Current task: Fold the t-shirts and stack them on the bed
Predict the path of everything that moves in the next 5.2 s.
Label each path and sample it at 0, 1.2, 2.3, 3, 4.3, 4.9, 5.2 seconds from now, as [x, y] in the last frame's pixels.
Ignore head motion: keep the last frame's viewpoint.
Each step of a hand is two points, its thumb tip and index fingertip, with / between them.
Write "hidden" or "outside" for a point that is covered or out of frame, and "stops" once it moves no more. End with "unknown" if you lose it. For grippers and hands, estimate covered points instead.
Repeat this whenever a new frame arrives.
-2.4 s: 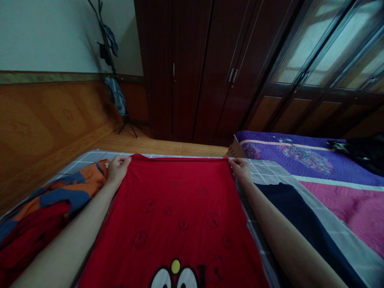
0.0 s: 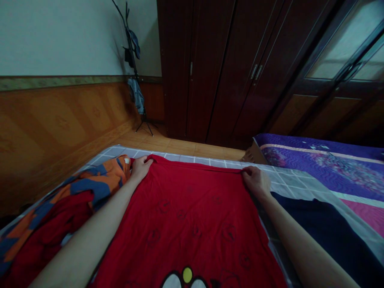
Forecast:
left hand: [153, 159]/[152, 162] [169, 167]/[170, 157] [185, 192]/[186, 175] outside/[167, 248] outside outside outside
right hand: [244, 172]/[243, 170] [229, 176]/[229, 167] [221, 182]/[224, 172] [193, 281]/[190, 237] unknown

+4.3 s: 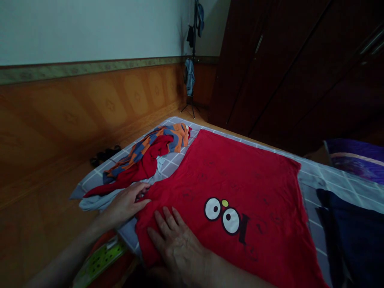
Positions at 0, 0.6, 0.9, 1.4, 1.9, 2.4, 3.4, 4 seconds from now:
left hand: [150, 200]/[152, 189] [165, 210]/[174, 212] [163, 194]/[163, 181] [153, 174]/[149, 176] [163, 186]/[155, 191] [152, 184]/[164, 170] [149, 184]/[146, 186] [158, 205]/[164, 206]
right hand: [145, 279]/[147, 231] [145, 271]/[144, 230] [147, 270]/[148, 236] [148, 268]/[146, 236] [149, 265]/[146, 238] [150, 266]/[141, 244] [143, 276]/[142, 234] [141, 273]/[144, 243]

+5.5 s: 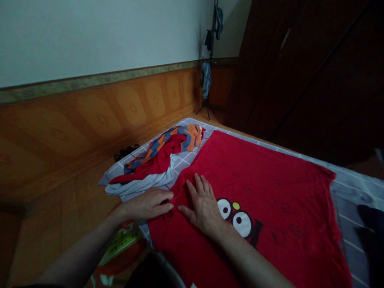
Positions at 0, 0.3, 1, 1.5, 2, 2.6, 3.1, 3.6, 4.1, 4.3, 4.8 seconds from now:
left hand: [173, 206]/[165, 208] [170, 204]/[164, 208] [168, 218]/[162, 216] [174, 195]/[175, 194] [182, 218]/[192, 193] outside outside outside [277, 278]/[311, 272] [275, 284]/outside outside
right hand: [180, 208]/[187, 182] [171, 215]/[176, 195] [185, 200]/[189, 184] [182, 206]/[181, 189] [191, 200]/[186, 192] outside outside outside outside outside outside

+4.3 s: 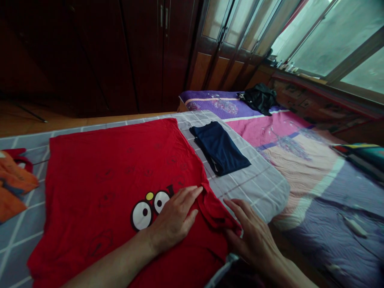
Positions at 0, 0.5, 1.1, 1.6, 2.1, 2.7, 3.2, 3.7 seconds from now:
left hand: [195, 210]/[205, 189] [194, 219]/[213, 200] [195, 217]/[208, 203] [196, 217]/[206, 202] [196, 217]/[207, 205] [198, 218]/[207, 203] [199, 219]/[205, 204] [202, 207]/[202, 202]
right hand: [231, 225]/[221, 205] [232, 230]/[223, 234] [208, 212]/[200, 191] [203, 195]/[196, 178] [196, 181]/[192, 167] [173, 153]/[180, 140] [170, 133]/[174, 130] unknown

